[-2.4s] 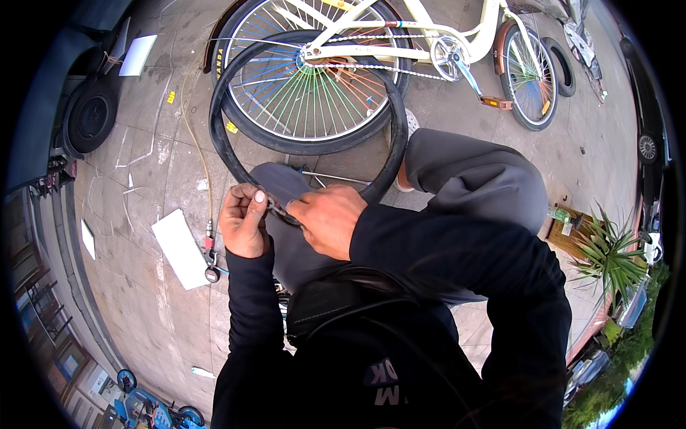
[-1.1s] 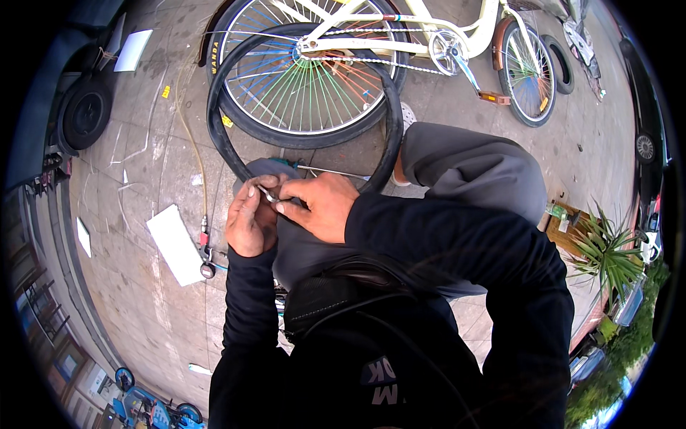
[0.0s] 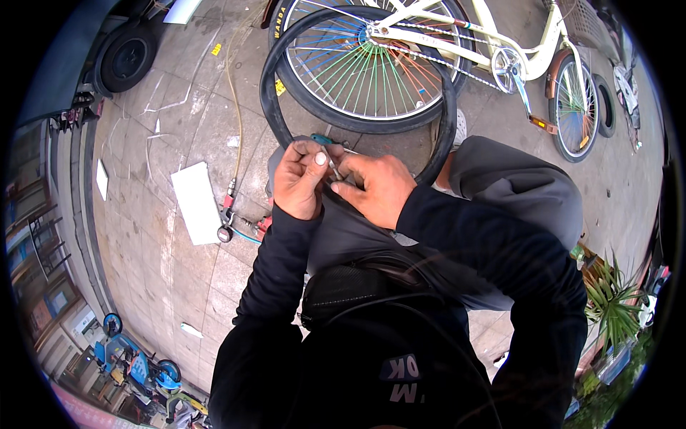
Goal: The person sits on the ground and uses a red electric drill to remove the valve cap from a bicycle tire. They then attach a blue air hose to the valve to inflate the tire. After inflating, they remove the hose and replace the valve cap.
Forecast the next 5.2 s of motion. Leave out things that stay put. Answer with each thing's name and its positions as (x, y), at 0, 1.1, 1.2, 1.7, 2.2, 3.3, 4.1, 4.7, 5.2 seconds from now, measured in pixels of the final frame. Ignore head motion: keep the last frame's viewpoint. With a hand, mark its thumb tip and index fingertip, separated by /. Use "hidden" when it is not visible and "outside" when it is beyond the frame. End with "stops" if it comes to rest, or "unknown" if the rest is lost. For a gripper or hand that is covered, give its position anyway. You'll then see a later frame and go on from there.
black bicycle inner tube: (285, 137) (289, 142) (294, 142) (286, 150) (292, 156) (342, 198) (314, 206) (276, 183) (286, 169)
red tire inflator with gauge and blue hose: (226, 222) (226, 222) (226, 222) (226, 222) (226, 222) (226, 222) (230, 231) (238, 174) (240, 164)
left hand: (318, 157)/(323, 152) (330, 164)/(335, 157) (332, 170)/(338, 167) (350, 169)/(339, 165) (338, 160)/(333, 160) (260, 231)/(264, 237) (202, 240)/(215, 228) (280, 197)/(274, 179) (316, 203)/(304, 179)
right hand: (339, 190)/(346, 179) (341, 189)/(348, 180) (340, 191)/(343, 181) (350, 187)/(363, 183) (351, 181)/(360, 175) (367, 203)/(371, 188) (339, 215)/(333, 197) (325, 217)/(331, 210) (338, 214)/(345, 206)

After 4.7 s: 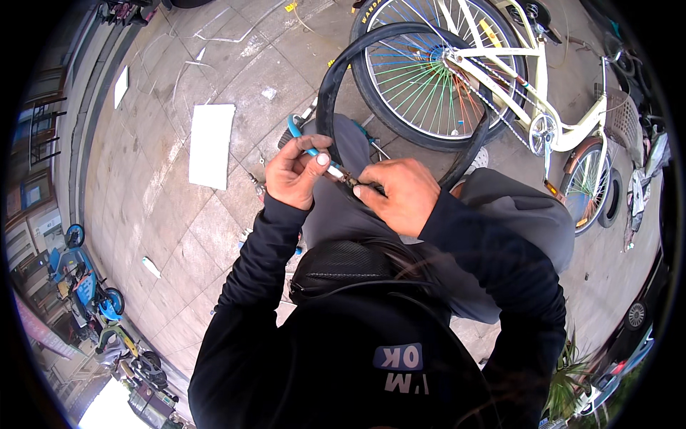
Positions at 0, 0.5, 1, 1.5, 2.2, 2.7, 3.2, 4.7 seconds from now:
black bicycle inner tube: (328, 145) (337, 138) (342, 157) (350, 167) (327, 161) (340, 160) (344, 179) (348, 164)
red tire inflator with gauge and blue hose: (297, 121) (303, 113) (313, 117) (305, 114) (266, 76) (273, 50) (287, 69) (300, 61)
left hand: (327, 159)/(324, 141) (354, 178)/(351, 152) (370, 189)/(370, 164) (318, 117)/(308, 111) (290, 76)/(263, 81) (296, 48)/(267, 57) (310, 69)/(283, 77) (322, 67)/(291, 66)
right hand: (363, 192)/(367, 189) (370, 196)/(377, 191) (366, 208)/(373, 195) (367, 216)/(373, 210) (357, 182)/(365, 176) (359, 149)/(358, 144) (450, 39)/(456, 32) (467, 37)/(458, 38)

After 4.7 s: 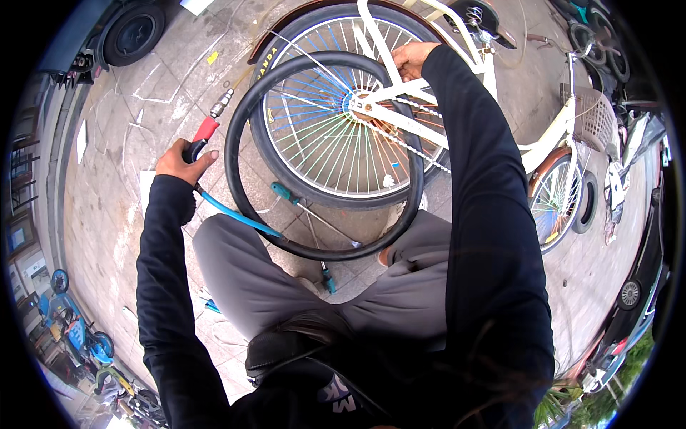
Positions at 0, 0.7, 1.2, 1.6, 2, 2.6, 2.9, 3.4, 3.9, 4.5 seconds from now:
black bicycle inner tube: (270, 235) (274, 222) (270, 214) (280, 218) (273, 218) (267, 213) (267, 212) (272, 219) (272, 222) (262, 217)
red tire inflator with gauge and blue hose: (193, 153) (193, 167) (181, 179) (193, 174) (187, 166) (184, 145) (186, 137) (200, 114) (208, 104) (194, 124)
left hand: (215, 154)/(191, 154) (212, 176)/(193, 169) (201, 187)/(180, 179) (212, 184)/(191, 174) (206, 175)/(183, 165) (203, 153)/(178, 146) (208, 145)/(183, 136) (226, 119)/(199, 111) (233, 104)/(209, 98) (220, 109)/(203, 122)
right hand: (389, 64)/(380, 68) (401, 47)/(399, 42) (410, 59)/(417, 56) (410, 45)/(411, 33) (399, 52)/(393, 39) (398, 50)/(388, 37) (409, 51)/(406, 40) (297, 230)/(287, 212) (291, 222)/(287, 217) (282, 208)/(283, 206)

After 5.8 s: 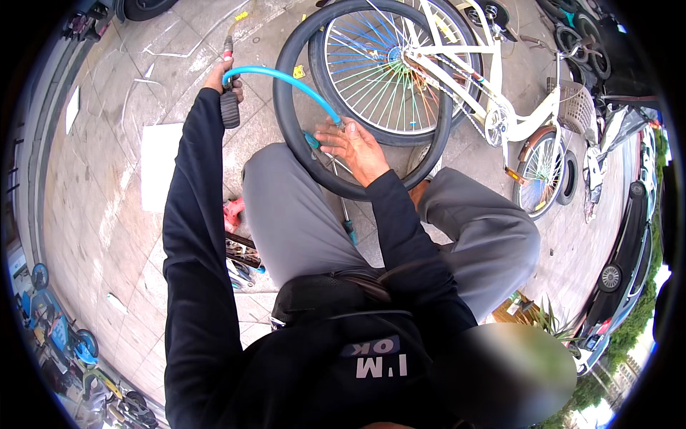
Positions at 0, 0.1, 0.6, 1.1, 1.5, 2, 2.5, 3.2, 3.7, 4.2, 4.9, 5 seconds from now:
black bicycle inner tube: (309, 163) (309, 163) (354, 118) (427, 87) (401, 96) (395, 164) (419, 175) (432, 180) (432, 171) (445, 172) (435, 181) (433, 179)
red tire inflator with gauge and blue hose: (228, 82) (203, 91) (193, 176) (215, 180) stops
left hand: (230, 58)/(236, 75) (204, 70)/(210, 85) (201, 162)/(188, 171) (247, 101)/(246, 96) (345, 55)/(397, 61) (361, 98)/(377, 101) (379, 127)/(410, 143) (397, 134)/(444, 153) (393, 126)/(440, 143) (459, 135)/(421, 132) (433, 134)/(412, 131) (427, 134)/(419, 133)
right hand: (351, 123)/(334, 121) (338, 141)/(339, 128) (381, 181)/(397, 159) (476, 146)/(455, 140) (460, 146)/(460, 97) (449, 223)/(425, 184) (450, 216)/(457, 190) (449, 221)/(460, 208) (448, 227)/(463, 197) (457, 216)/(472, 185) (462, 217)/(478, 198) (461, 215)/(478, 195)

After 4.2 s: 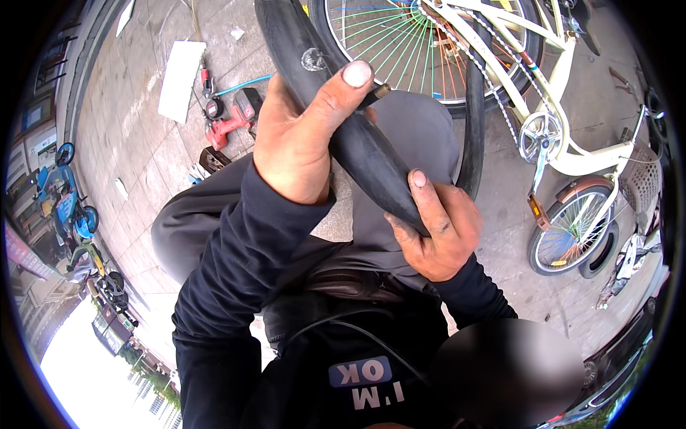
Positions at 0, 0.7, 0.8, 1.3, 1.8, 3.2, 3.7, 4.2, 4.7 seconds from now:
black bicycle inner tube: (354, 134) (331, 143) (326, 139) (313, 141) (297, 141) (239, 110) (262, 110) (264, 119) (228, 62)
left hand: (351, 67)/(346, 71) (309, 64)/(336, 69) (291, 62)/(342, 73) (277, 136)/(350, 137) (281, 146)/(348, 165) (251, 123)/(292, 110) (287, 157)/(304, 155) (283, 169)/(309, 166) (175, 30)/(237, 16)
right hand: (394, 214)/(407, 174) (392, 218)/(388, 195) (392, 214)/(392, 191) (374, 126)/(367, 65) (340, 124)/(321, 83) (461, 96)/(450, 100) (461, 102)/(439, 84) (463, 103)/(436, 87) (457, 97)/(471, 83)

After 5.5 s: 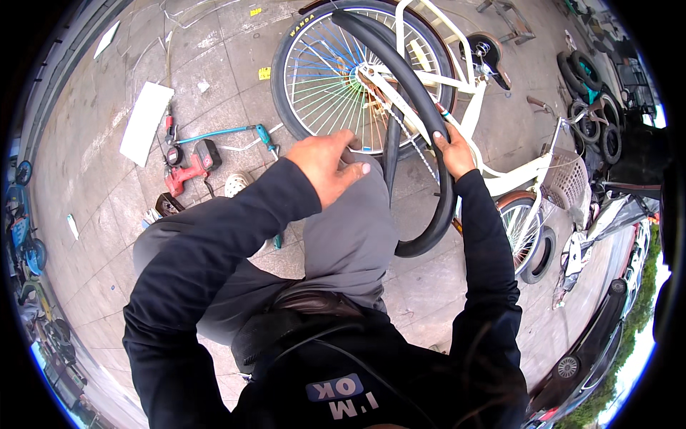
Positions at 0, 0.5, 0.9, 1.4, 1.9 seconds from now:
black bicycle inner tube: (434, 129) (407, 147) (383, 142) (265, 170) (128, 187)
left hand: (362, 168)/(350, 149) (305, 236)/(308, 194) (309, 263)/(310, 221) (207, 333)/(183, 307) (143, 263)/(154, 280)
right hand: (436, 134)/(443, 124) (416, 138)/(399, 144) (383, 157)/(380, 130) (255, 165)/(259, 121) (146, 231)/(124, 209)

